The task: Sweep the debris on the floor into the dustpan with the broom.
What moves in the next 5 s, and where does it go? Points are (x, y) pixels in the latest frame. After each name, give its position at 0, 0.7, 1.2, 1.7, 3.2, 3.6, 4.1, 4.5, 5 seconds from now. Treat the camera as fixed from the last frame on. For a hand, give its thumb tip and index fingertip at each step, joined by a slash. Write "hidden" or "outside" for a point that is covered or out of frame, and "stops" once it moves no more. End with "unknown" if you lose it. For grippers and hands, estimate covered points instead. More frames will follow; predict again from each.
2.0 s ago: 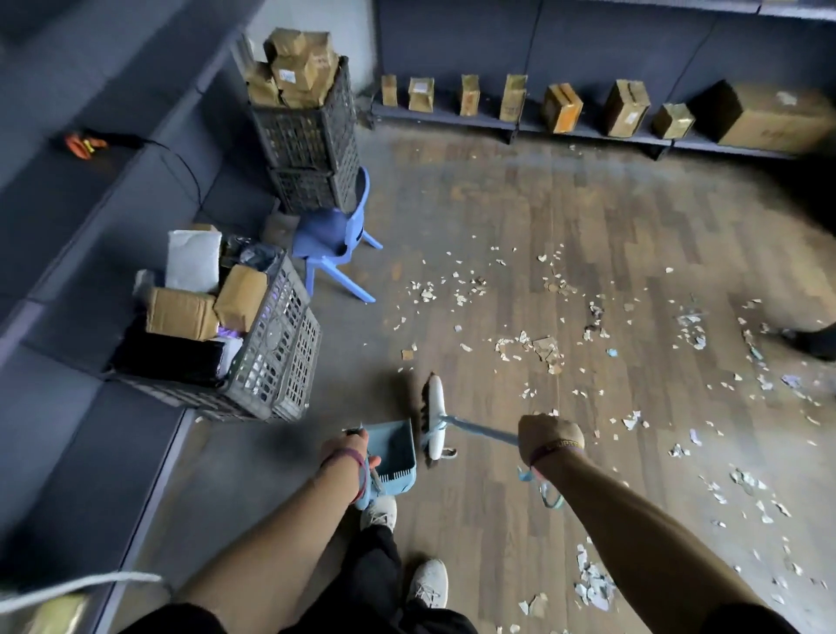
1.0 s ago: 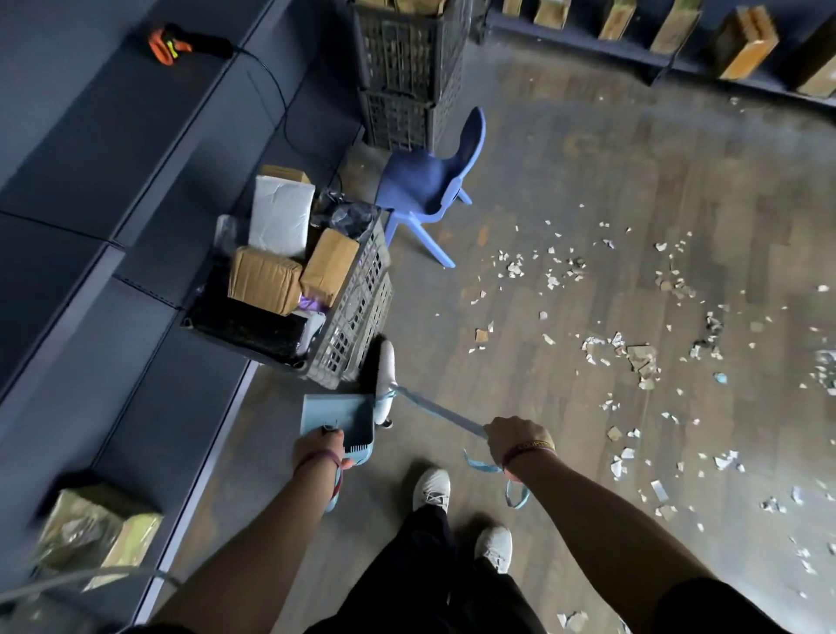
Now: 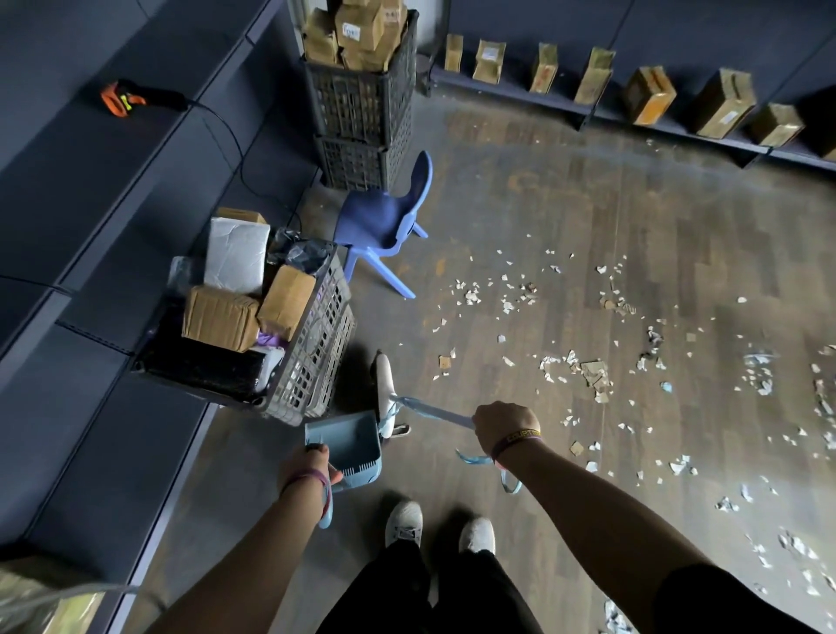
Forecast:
broom with white head and blue handle: (402, 401) (504, 336) (719, 342) (697, 303) hidden hidden hidden (537, 169) (544, 166)
blue long-handled dustpan: (345, 448) (450, 371) (615, 310) (600, 299) (620, 261) (706, 302) (602, 247) (499, 187) (508, 176)
left hand: (321, 447)/(332, 460) (435, 363)/(432, 376) (591, 303)/(589, 306) (580, 280)/(575, 289) (611, 255)/(613, 259) (654, 275)/(661, 278) (579, 232)/(586, 238) (490, 194)/(500, 193) (500, 179)/(502, 182)
right hand: (486, 419)/(485, 416) (590, 353)/(580, 354) (784, 377)/(770, 379) (764, 329)/(752, 332) unknown

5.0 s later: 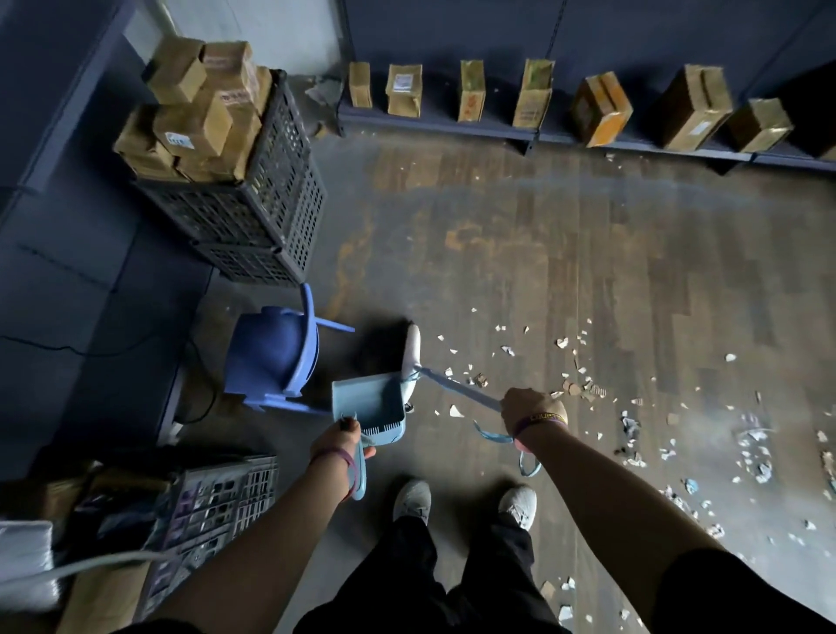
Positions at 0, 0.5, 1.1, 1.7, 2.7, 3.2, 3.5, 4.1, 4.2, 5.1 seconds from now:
broom with white head and blue handle: (425, 373) (633, 420) outside (669, 330) (658, 309) outside outside outside outside (827, 271)
blue long-handled dustpan: (370, 409) (575, 407) (798, 493) (574, 349) (607, 289) outside outside (812, 332) (779, 284) (768, 223)
left hand: (356, 420)/(360, 423) (558, 407)/(557, 409) (757, 455)/(751, 460) (556, 318)/(557, 327) (589, 281)/(594, 287) (815, 362)/(818, 373) outside (799, 294)/(795, 304) (764, 256)/(769, 263) (752, 201)/(753, 209)
right hand: (509, 403)/(510, 401) (756, 491)/(739, 481) outside (753, 389)/(744, 379) (753, 371)/(735, 372) outside outside outside outside outside

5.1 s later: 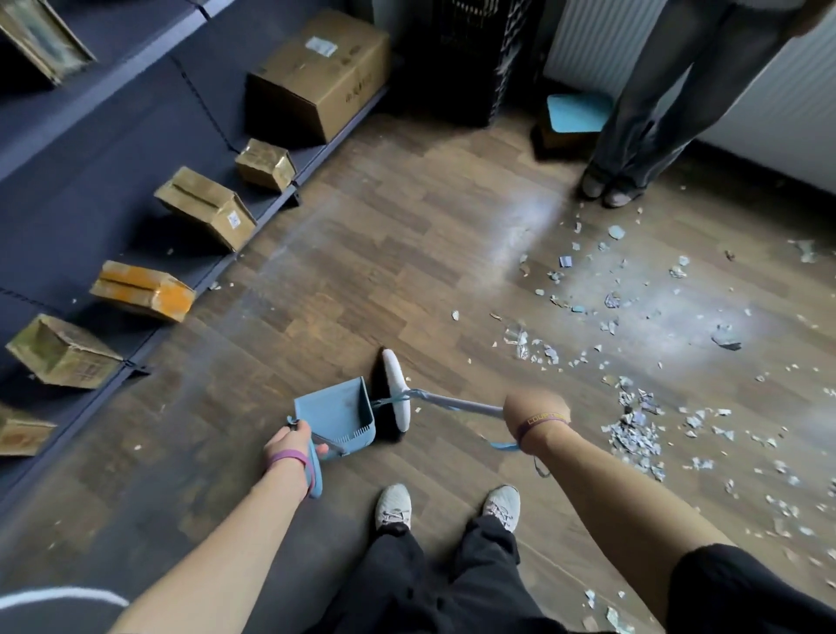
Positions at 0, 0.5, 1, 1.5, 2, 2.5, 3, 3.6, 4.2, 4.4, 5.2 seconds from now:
broom with white head and blue handle: (413, 395) (702, 424) (773, 435) (582, 295) (581, 271) (822, 369) outside (699, 413) (834, 581) outside outside
blue long-handled dustpan: (336, 418) (564, 392) (658, 397) (514, 304) (527, 275) (739, 339) (802, 397) (620, 392) (713, 510) (793, 598) outside
left hand: (302, 420)/(310, 432) (529, 382)/(532, 390) (611, 369)/(612, 376) (492, 300)/(495, 306) (516, 267)/(511, 274) (703, 315)/(686, 313) (773, 362)/(752, 358) (596, 379)/(601, 382) (681, 482)/(665, 470) (739, 553)/(715, 536) outside
right hand: (522, 409)/(515, 406) (829, 498)/(806, 487) outside (662, 342)/(653, 338) (673, 332)/(651, 326) outside outside (818, 502)/(798, 498) outside outside outside

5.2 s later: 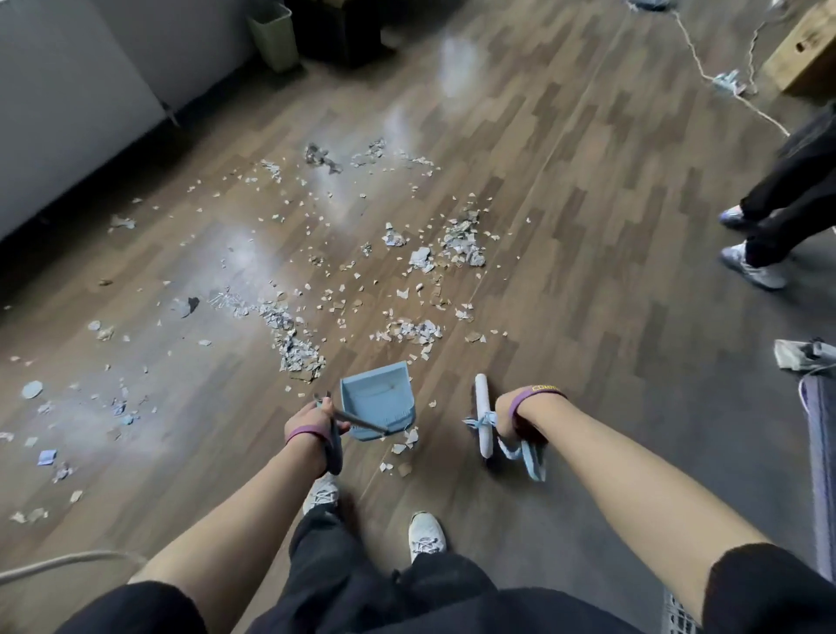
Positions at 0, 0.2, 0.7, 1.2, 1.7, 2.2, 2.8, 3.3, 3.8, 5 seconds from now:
broom with white head and blue handle: (489, 420) (455, 404) (259, 349) (240, 263) (292, 323) (320, 410) (207, 279) (204, 235) (336, 371) (66, 277)
blue long-handled dustpan: (378, 400) (366, 381) (231, 335) (182, 309) (226, 351) (224, 356) (160, 298) (122, 260) (237, 285) (46, 311)
left hand: (328, 399)/(329, 403) (315, 381)/(314, 382) (193, 337)/(202, 339) (155, 322)/(162, 321) (169, 354)/(178, 354) (180, 368)/(187, 367) (126, 311)/(135, 314) (108, 278)/(117, 278) (201, 291)/(210, 292) (17, 322)/(31, 322)
right hand: (512, 435)/(513, 431) (433, 439)/(443, 444) (243, 334)/(239, 340) (224, 256)/(246, 258) (296, 284)/(297, 287) (315, 339)/(306, 342) (208, 225)/(201, 222) (192, 199)/(198, 203) (366, 346)/(347, 337) (78, 241)/(94, 239)

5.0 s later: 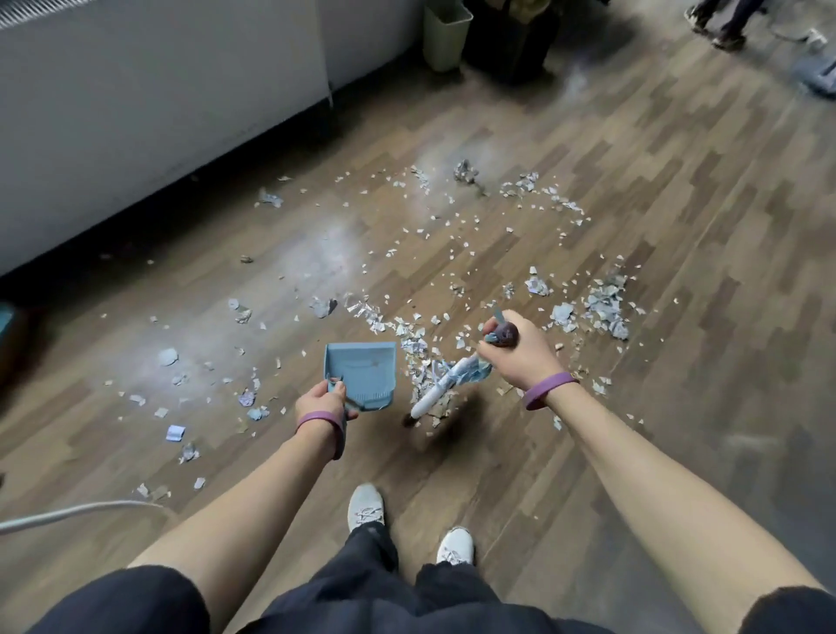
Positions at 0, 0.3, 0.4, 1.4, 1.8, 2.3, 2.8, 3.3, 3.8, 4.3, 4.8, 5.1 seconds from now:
broom with white head and blue handle: (451, 378) (354, 370) (325, 373) outside outside (277, 256) (284, 244) (89, 406) (286, 291) (420, 207) (206, 216) outside
blue long-handled dustpan: (361, 375) (288, 386) (267, 396) outside outside (242, 294) (248, 295) (62, 469) (249, 340) (366, 243) (187, 292) (4, 329)
left hand: (341, 387)/(339, 381) (273, 396)/(267, 393) (248, 408)/(243, 404) outside outside (202, 312)/(203, 312) (213, 302)/(211, 303) (46, 472)/(46, 472) (242, 340)/(238, 340) (320, 249)/(314, 253) (129, 289)/(140, 303) outside
right hand: (478, 344)/(485, 342) (392, 326)/(389, 323) (358, 321)/(361, 319) outside (93, 380)/(78, 380) (303, 233)/(306, 234) (297, 205)/(310, 215) (141, 361)/(138, 366) (341, 265)/(338, 270) (426, 196)/(422, 196) (231, 179)/(236, 185) (31, 218)/(35, 224)

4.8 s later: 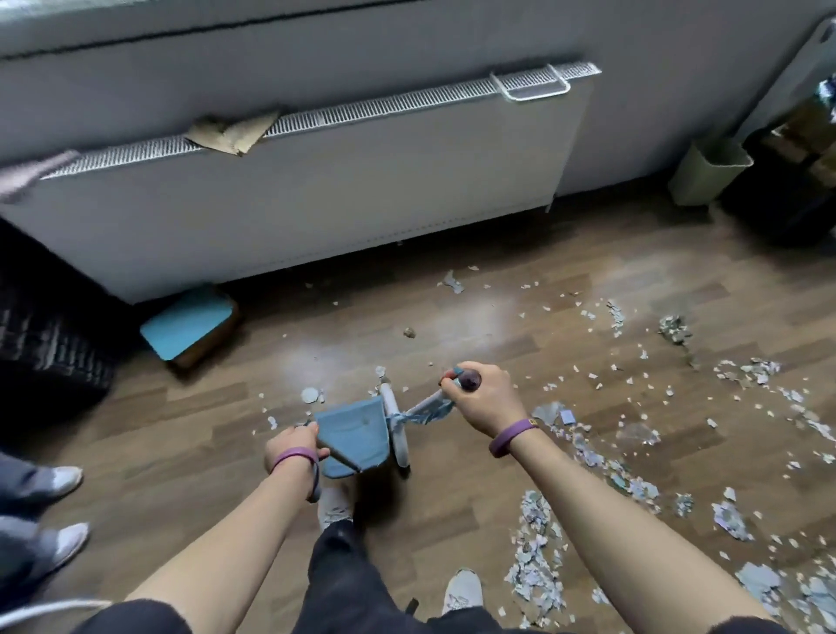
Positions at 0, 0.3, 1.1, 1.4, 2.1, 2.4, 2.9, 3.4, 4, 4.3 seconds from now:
broom with white head and blue handle: (406, 418) (234, 375) (288, 313) (440, 298) (531, 272) (382, 226) (284, 210) (446, 221) (617, 300) (475, 242)
blue long-handled dustpan: (351, 437) (209, 410) (253, 339) (397, 312) (450, 301) (346, 274) (251, 245) (410, 245) (577, 299) (444, 260)
left hand: (308, 422)/(310, 430) (187, 411)/(190, 412) (255, 345)/(252, 339) (382, 318)/(382, 312) (420, 278)/(415, 283) (327, 260)/(316, 265) (249, 253)/(249, 253) (397, 250)/(397, 252) (534, 283)/(534, 287) (430, 253)/(428, 251)
right hand: (446, 384)/(450, 396) (268, 351)/(268, 358) (334, 294)/(340, 297) (489, 281)/(495, 294) (535, 244)/(538, 252) (418, 208)/(427, 218) (321, 213)/(321, 214) (487, 226)/(486, 234) (630, 279)/(629, 285) (492, 216)/(504, 228)

